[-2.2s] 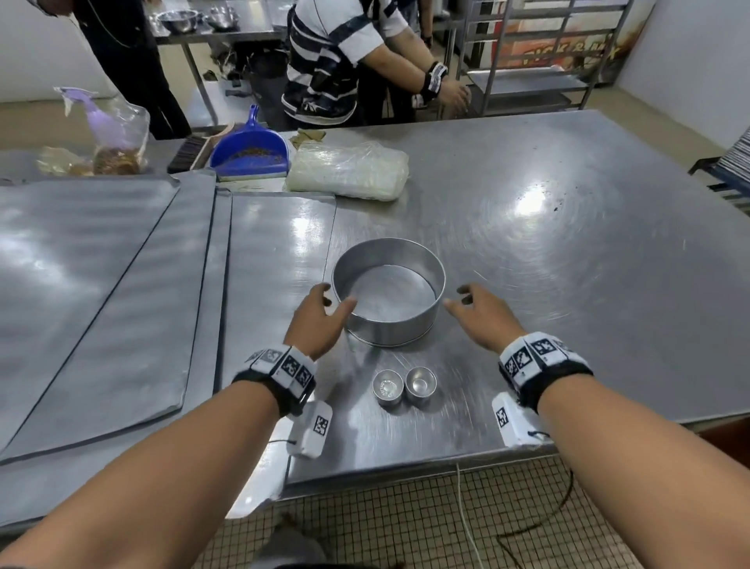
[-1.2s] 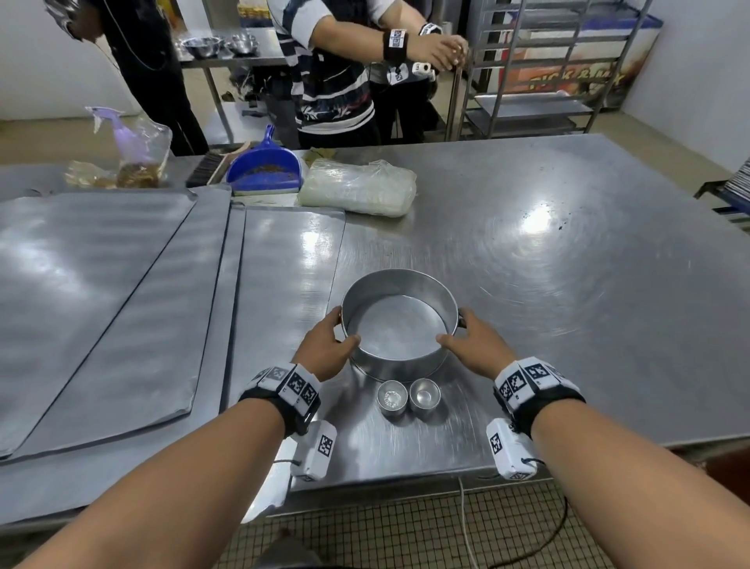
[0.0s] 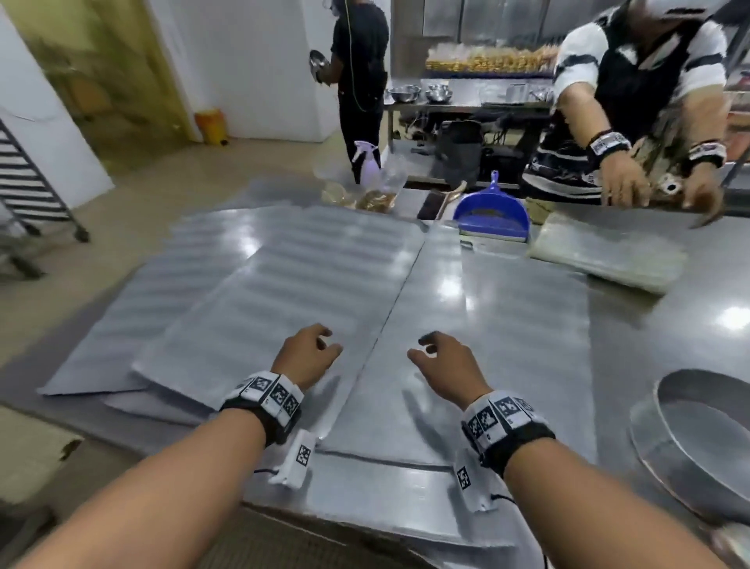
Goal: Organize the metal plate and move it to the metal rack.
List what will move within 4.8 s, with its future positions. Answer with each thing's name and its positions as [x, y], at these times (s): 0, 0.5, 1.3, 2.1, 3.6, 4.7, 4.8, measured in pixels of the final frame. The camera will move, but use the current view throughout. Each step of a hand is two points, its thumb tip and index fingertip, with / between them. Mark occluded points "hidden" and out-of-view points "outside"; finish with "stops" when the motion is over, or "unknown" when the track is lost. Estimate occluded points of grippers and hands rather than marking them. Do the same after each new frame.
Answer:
flat metal baking sheet: [299, 307] [316, 320] [355, 329] [382, 320] [373, 344] [370, 354] [375, 355]
left hand: [340, 346]/[332, 336] [196, 335]/[182, 316] [230, 344]/[211, 339] [268, 356]/[261, 350] [298, 559]/[286, 510] [237, 490]/[220, 460] [241, 489]/[228, 451]
right hand: [411, 349]/[421, 340] [331, 356]/[365, 345] [393, 363]/[429, 366] [452, 374]/[473, 366] outside/[421, 523] [481, 462]/[510, 442] [480, 455]/[510, 440]

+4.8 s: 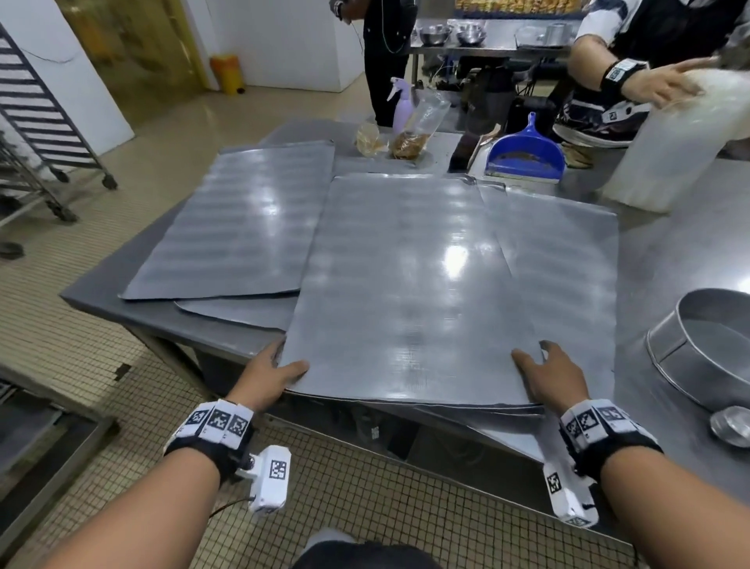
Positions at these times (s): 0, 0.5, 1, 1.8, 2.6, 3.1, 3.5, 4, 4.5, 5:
flat metal baking sheet: [410, 284] [403, 280] [421, 329] [427, 355] [424, 346] [422, 349] [268, 255] outside outside outside
left hand: [310, 366]/[294, 341] [306, 355]/[299, 336] [301, 418]/[279, 393] [310, 415]/[307, 381] [308, 388]/[299, 387] [289, 404]/[280, 403] [91, 381]/[92, 393] outside outside outside
right hand: [515, 351]/[540, 344] [509, 350]/[537, 346] [543, 405]/[571, 392] [565, 428]/[580, 430] [558, 399]/[567, 405] [572, 385]/[578, 386] [451, 273]/[456, 272] [105, 182]/[130, 192] outside outside

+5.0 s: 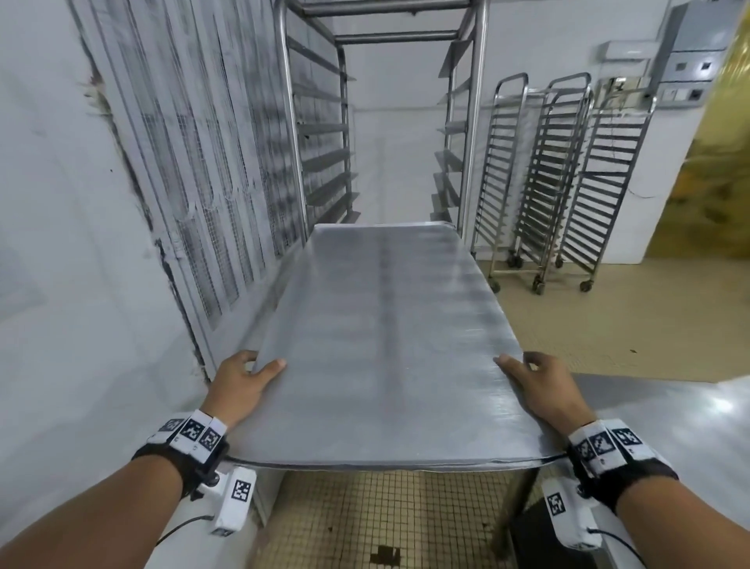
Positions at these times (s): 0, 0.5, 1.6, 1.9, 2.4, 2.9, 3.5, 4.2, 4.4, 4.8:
flat metal baking sheet: [389, 331] [388, 317] [388, 278] [390, 267] [387, 263] [382, 251] [388, 242] [394, 229] [395, 228] [403, 224]
left hand: [284, 359]/[274, 356] [277, 333]/[265, 332] [319, 275]/[301, 280] [324, 254]/[310, 259] [324, 252]/[313, 252] [351, 273]/[349, 266] [359, 257]/[356, 259] [363, 236]/[361, 239] [363, 235]/[363, 236] [377, 257]/[368, 238]
right hand: [500, 356]/[514, 376] [448, 339]/[476, 355] [438, 275]/[453, 281] [432, 255]/[444, 266] [434, 252]/[449, 260] [380, 275]/[388, 272] [390, 258]/[390, 258] [392, 238]/[392, 237] [393, 235]/[392, 234] [403, 259]/[411, 244]

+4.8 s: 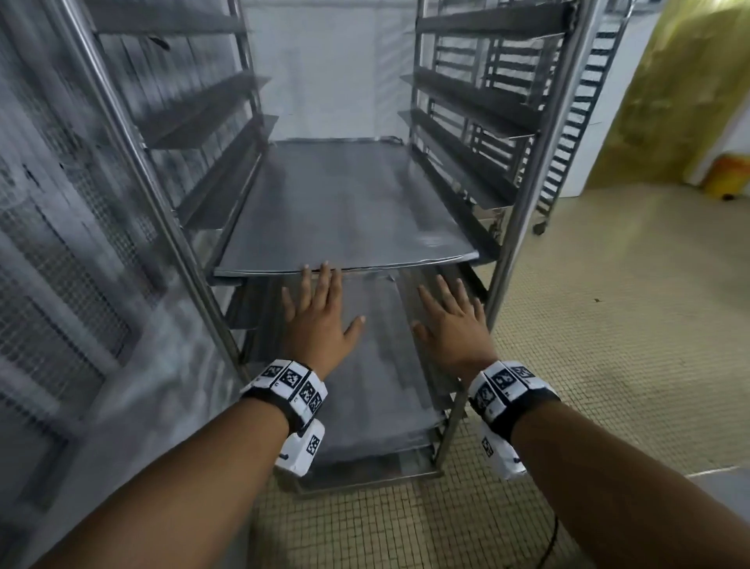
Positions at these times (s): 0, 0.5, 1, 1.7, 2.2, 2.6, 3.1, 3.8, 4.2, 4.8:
left hand: [359, 316]/[334, 275] [747, 542]/[714, 510] outside unknown
right hand: [415, 320]/[423, 281] outside unknown

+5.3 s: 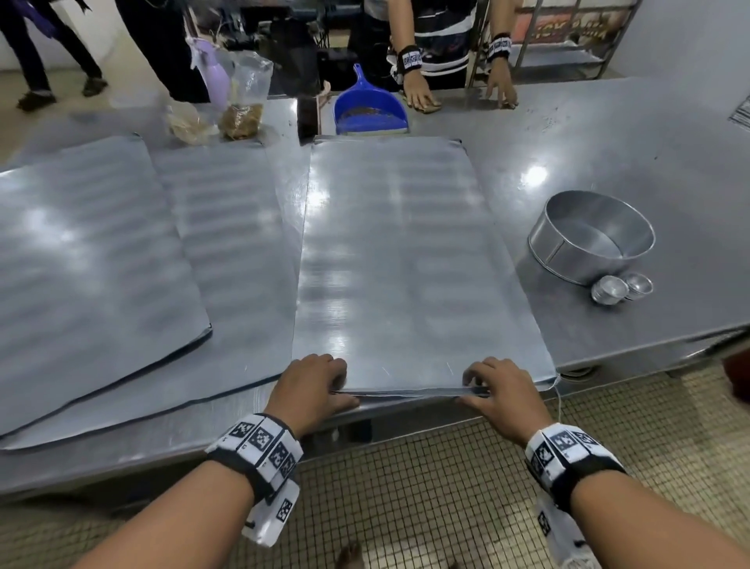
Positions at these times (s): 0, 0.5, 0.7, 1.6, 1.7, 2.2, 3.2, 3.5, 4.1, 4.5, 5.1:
flat metal baking sheet: [404, 258] [433, 285] [438, 289] [480, 354] [479, 349] [470, 350] [495, 379] [488, 357] outside hidden hidden
left hand: [361, 396]/[339, 388] [355, 406]/[320, 383] [338, 419]/[321, 409] [376, 481]/[351, 465] [362, 455]/[361, 464] [355, 454]/[352, 452] [382, 465]/[362, 464] [364, 467]/[336, 461] unknown
right hand: [454, 399]/[462, 388] [504, 401]/[514, 374] [540, 401]/[560, 379] [607, 432]/[606, 418] [601, 403]/[599, 402] [599, 401]/[592, 402] [626, 423]/[624, 420] [627, 395]/[622, 388] [244, 207]/[277, 180] unknown

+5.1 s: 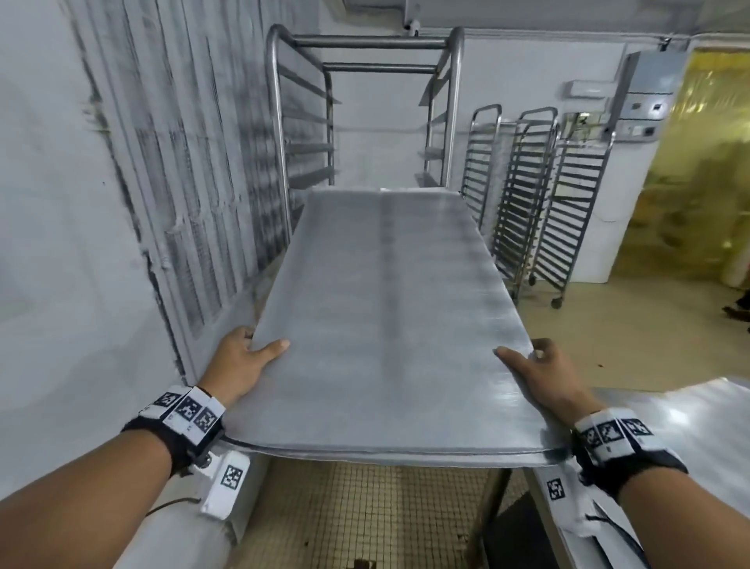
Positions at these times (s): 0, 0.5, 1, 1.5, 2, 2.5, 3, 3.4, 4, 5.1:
flat metal baking sheet: [389, 307] [375, 325] [346, 292] [344, 274] [355, 246] [358, 225] [350, 218] [345, 215] [353, 211] [364, 194]
left hand: [288, 343]/[273, 338] [279, 356]/[248, 356] [263, 317]/[243, 316] [275, 299]/[260, 293] [294, 265]/[285, 262] [305, 237]/[297, 242] [312, 228]/[305, 222] [341, 253]/[339, 254] [343, 243]/[343, 245] [352, 219]/[350, 220]
right hand: [499, 347]/[527, 347] [477, 355]/[502, 358] [434, 322]/[455, 327] [418, 303]/[442, 306] [418, 269]/[437, 272] [416, 240]/[424, 248] [400, 227]/[408, 231] [345, 245]/[358, 256] [366, 244]/[372, 246] [372, 221]/[376, 224]

